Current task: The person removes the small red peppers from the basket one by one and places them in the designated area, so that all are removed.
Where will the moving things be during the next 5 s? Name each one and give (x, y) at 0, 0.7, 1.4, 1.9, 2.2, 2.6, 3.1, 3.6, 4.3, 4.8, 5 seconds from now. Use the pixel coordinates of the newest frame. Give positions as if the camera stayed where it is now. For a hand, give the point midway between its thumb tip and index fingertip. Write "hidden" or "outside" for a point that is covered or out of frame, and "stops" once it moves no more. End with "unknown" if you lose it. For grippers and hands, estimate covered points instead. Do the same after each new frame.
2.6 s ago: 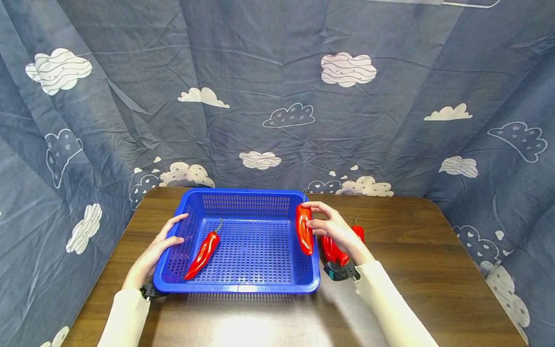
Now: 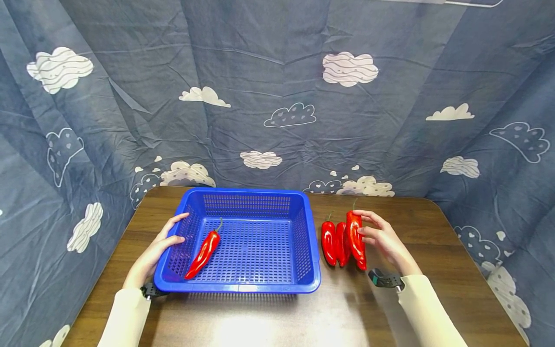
red chili pepper: (355, 237) (365, 238) (374, 244) (376, 247) (376, 249) (375, 249) stops
right hand: (361, 220) (372, 223) (381, 228) (382, 231) (382, 232) (382, 233) (381, 233) (381, 233) (385, 226) (371, 221) (365, 219)

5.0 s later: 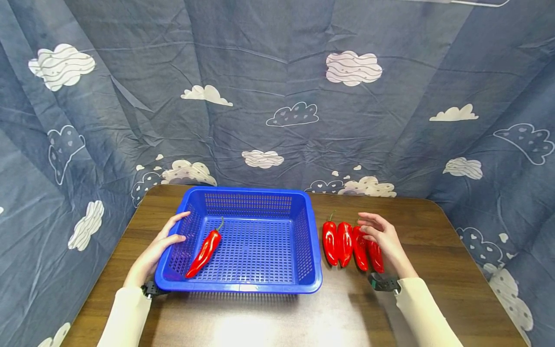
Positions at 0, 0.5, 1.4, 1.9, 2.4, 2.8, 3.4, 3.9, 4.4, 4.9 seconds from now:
right hand: (367, 220) (351, 215) (321, 212) (308, 214) (294, 213) (283, 215) (269, 218) (258, 221) (249, 225) (238, 231)

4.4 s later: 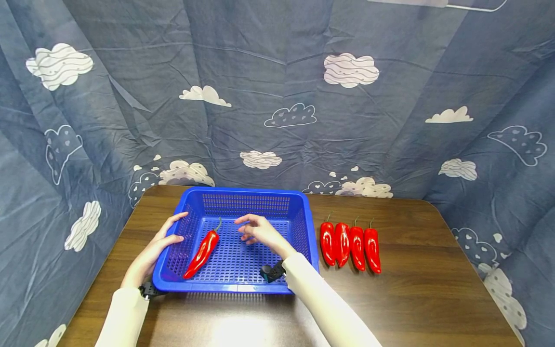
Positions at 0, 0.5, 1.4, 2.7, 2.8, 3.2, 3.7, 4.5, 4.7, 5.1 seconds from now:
red chili pepper: (203, 254) (203, 254) (203, 254) (211, 244) (212, 244) (217, 241) (226, 237) (240, 231) (243, 230) (248, 227)
right hand: (247, 226) (236, 231) (221, 240) (227, 229) (228, 228) (230, 225) (236, 220) (248, 215) (251, 214) (256, 212)

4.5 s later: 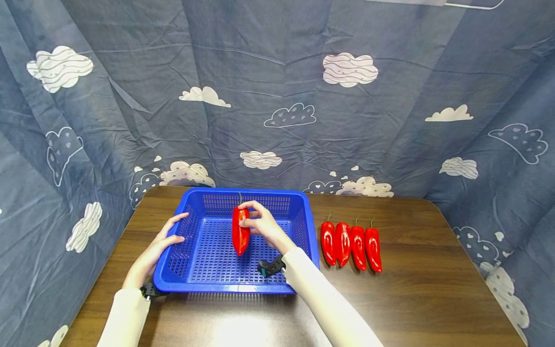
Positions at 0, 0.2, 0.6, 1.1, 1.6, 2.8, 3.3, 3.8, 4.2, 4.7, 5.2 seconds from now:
red chili pepper: (240, 231) (243, 230) (249, 227) (258, 224) (269, 222) (297, 222) (309, 223) (318, 225) (326, 228) (340, 232) (350, 234)
right hand: (248, 215) (251, 214) (256, 212) (266, 210) (277, 208) (305, 207) (317, 208) (326, 210) (333, 212) (348, 216) (357, 219)

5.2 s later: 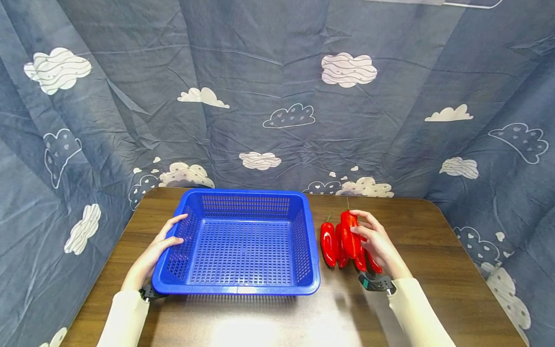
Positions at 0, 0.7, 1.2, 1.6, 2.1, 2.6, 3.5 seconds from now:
red chili pepper: (349, 234) (367, 238) (378, 242) (386, 246) (390, 248) (390, 251) (388, 253)
right hand: (357, 219) (372, 224) (383, 228) (390, 230) (396, 233) (394, 236) (399, 236)

